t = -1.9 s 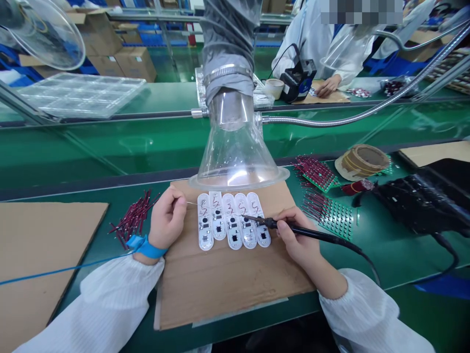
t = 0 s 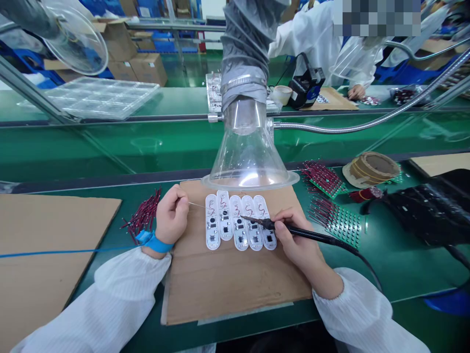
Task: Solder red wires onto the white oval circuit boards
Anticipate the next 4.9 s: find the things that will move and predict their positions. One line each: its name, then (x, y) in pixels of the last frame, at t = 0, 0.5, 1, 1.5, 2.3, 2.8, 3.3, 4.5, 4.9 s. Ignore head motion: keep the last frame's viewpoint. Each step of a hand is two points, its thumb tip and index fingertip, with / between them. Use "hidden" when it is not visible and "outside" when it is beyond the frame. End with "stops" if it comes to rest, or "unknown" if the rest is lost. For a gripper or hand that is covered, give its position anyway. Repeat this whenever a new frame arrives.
black soldering iron: (286, 228) (285, 228) (284, 229) (280, 229) (271, 217) (265, 219) (263, 218) (254, 226) (253, 227)
thin solder wire: (195, 205) (197, 204) (195, 204) (196, 204) (187, 198) (192, 199) (190, 200) stops
left hand: (185, 196)/(183, 207) (188, 197)/(187, 208) (185, 195)/(183, 206) (187, 197)/(186, 208) (172, 191)/(171, 202) (178, 191)/(177, 203) (174, 192)/(174, 202) stops
right hand: (276, 218)/(272, 224) (272, 220)/(270, 224) (273, 221)/(270, 224) (267, 222)/(267, 223) (258, 209)/(258, 214) (252, 211)/(253, 215) (251, 211)/(252, 213) (241, 221)/(241, 223) (241, 221)/(240, 224)

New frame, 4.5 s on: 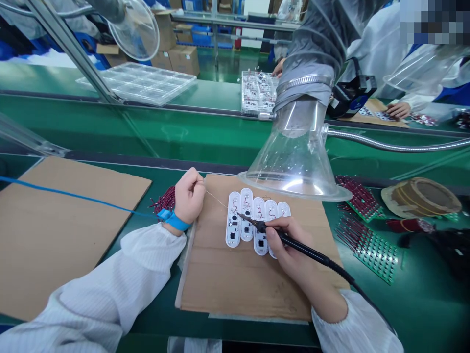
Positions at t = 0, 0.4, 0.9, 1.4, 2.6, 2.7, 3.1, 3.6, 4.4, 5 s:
black soldering iron: (281, 235) (279, 236) (279, 235) (274, 235) (369, 294) (373, 305) (364, 308) (359, 309) (353, 307) (352, 306)
thin solder wire: (214, 196) (215, 196) (213, 196) (213, 196) hidden hidden (276, 249) stops
left hand: (200, 183)/(198, 193) (202, 183)/(201, 193) (199, 182)/(197, 192) (200, 182)/(197, 191) (257, 236)/(260, 242) (277, 250)/(278, 255) (270, 249)/(273, 256) (271, 249)/(273, 256) (269, 247)/(271, 253) (268, 247)/(270, 254)
right hand: (268, 227)/(267, 229) (267, 227)/(265, 229) (267, 227)/(266, 229) (260, 227)/(260, 227) (361, 284)/(353, 279) (367, 292)/(357, 289) (356, 291)/(345, 291) (349, 295)/(341, 293) (339, 292)/(336, 290) (342, 294)/(338, 291)

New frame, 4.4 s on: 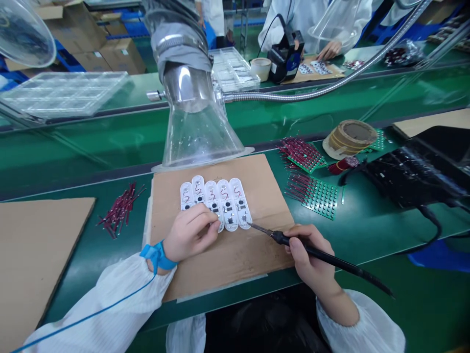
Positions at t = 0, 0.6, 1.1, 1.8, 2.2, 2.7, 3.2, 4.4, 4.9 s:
black soldering iron: (297, 245) (294, 245) (287, 245) (283, 245) (282, 244) (276, 245) (279, 244) (266, 242) (263, 243)
thin solder wire: (222, 220) (221, 219) (212, 221) (214, 223) (214, 223) (213, 222) (214, 222) (207, 223) (206, 224)
left hand: (216, 220)/(218, 225) (215, 220)/(216, 225) (205, 219)/(206, 225) (206, 221)/(207, 227) (207, 220)/(208, 226) (207, 220)/(208, 226) (206, 221)/(206, 227) (200, 223)/(201, 226) (200, 224)/(201, 227)
right hand: (287, 237)/(284, 236) (287, 237)/(284, 236) (278, 236)/(275, 236) (274, 238)/(272, 236) (273, 237)/(271, 235) (267, 242)/(266, 237) (270, 239)/(268, 236) (257, 236)/(255, 234) (254, 239)/(253, 236)

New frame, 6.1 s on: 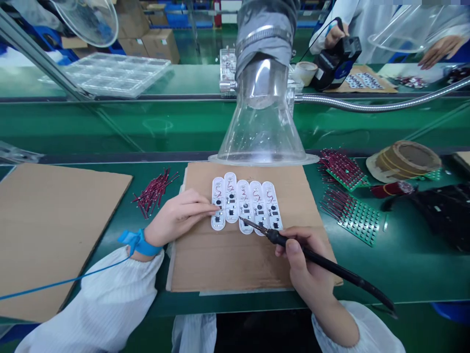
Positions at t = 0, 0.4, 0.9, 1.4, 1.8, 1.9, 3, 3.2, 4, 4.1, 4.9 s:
black soldering iron: (294, 246) (289, 245) (290, 244) (285, 244) (281, 244) (284, 243) (276, 242) (273, 242) (268, 254) (267, 254) (263, 253)
thin solder wire: (225, 210) (220, 208) (217, 211) (219, 216) (220, 217) (221, 216) (219, 216) (219, 216) (210, 219) stops
left hand: (210, 211)/(220, 210) (208, 208)/(217, 208) (211, 206)/(212, 208) (214, 213)/(213, 214) (215, 213)/(215, 216) (215, 213)/(215, 216) (214, 213)/(215, 215) (216, 213)/(216, 215) (209, 216)/(207, 217) stops
right hand: (285, 238)/(280, 235) (281, 238)/(278, 234) (281, 236)/(278, 234) (276, 236)/(274, 234) (271, 235)/(270, 234) (273, 235)/(271, 232) (266, 241)/(265, 233) (262, 243)/(262, 234) (260, 247)/(260, 247) (258, 247)/(258, 247) (254, 247)/(254, 245)

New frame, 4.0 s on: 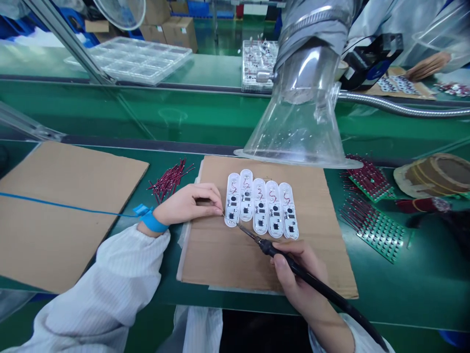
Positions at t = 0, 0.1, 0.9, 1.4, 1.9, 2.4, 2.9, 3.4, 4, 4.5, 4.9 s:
black soldering iron: (285, 260) (284, 259) (279, 257) (281, 258) (275, 257) (278, 256) (358, 253) (391, 269) (396, 179) (403, 270) outside
thin solder wire: (225, 216) (225, 216) (226, 216) (226, 216) (225, 216) (224, 216) (202, 187) (199, 207) (226, 208) (248, 208) (266, 208)
brown cardboard sheet: (264, 224) (264, 224) (264, 224) (264, 224) (264, 224) (264, 224) (265, 232) (275, 236) (273, 164) (288, 240) (277, 228)
white oval circuit board: (232, 200) (232, 200) (232, 200) (232, 200) (232, 200) (232, 200) (231, 202) (239, 207) (257, 132) hidden hidden
white oval circuit board: (246, 195) (246, 195) (246, 195) (246, 195) (246, 195) (246, 195) (248, 197) (258, 204) (270, 130) hidden hidden
white oval circuit board: (259, 206) (259, 206) (259, 206) (259, 206) (259, 206) (259, 206) (263, 208) (274, 215) (282, 139) hidden hidden
white oval circuit board: (274, 209) (274, 209) (274, 209) (274, 209) (274, 209) (274, 209) (278, 211) (292, 218) (296, 140) hidden hidden
white oval circuit board: (289, 211) (289, 211) (289, 211) (289, 211) (289, 211) (289, 211) (293, 214) (310, 221) (311, 141) hidden hidden
left hand: (225, 213)/(222, 213) (226, 212)/(222, 214) (226, 213)/(222, 215) (224, 214)/(222, 215) (223, 214)/(221, 215) (223, 214)/(220, 216) (201, 188)/(196, 189) (197, 203)/(192, 205) (203, 131)/(206, 132) unknown
right hand: (276, 251)/(276, 251) (275, 251)/(275, 251) (270, 250)/(270, 248) (270, 251)/(270, 247) (265, 251)/(266, 248) (267, 253)/(267, 246) (339, 243)/(335, 235) (366, 263)/(367, 262) (373, 162)/(371, 156) (403, 261)/(388, 250) outside

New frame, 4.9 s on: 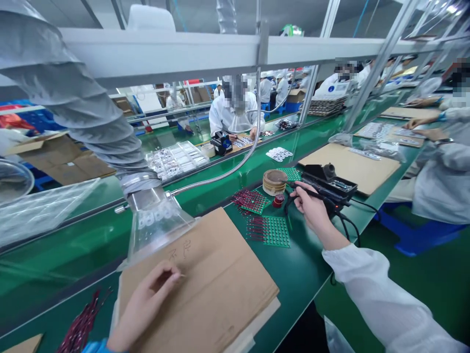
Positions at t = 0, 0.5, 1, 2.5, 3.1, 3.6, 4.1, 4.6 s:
black soldering iron: (307, 191) (397, 178) hidden hidden hidden hidden hidden hidden
thin solder wire: (183, 276) (188, 266) (189, 261) (185, 259) (187, 258) (180, 255) stops
left hand: (181, 272)/(178, 281) (183, 263)/(183, 268) (184, 258)/(185, 262) (181, 260)/(182, 265) (182, 260)/(184, 265) (174, 258)/(175, 263) (178, 260)/(179, 263) (180, 257)/(180, 261)
right hand: (301, 184)/(298, 184) (409, 164)/(380, 173) unknown

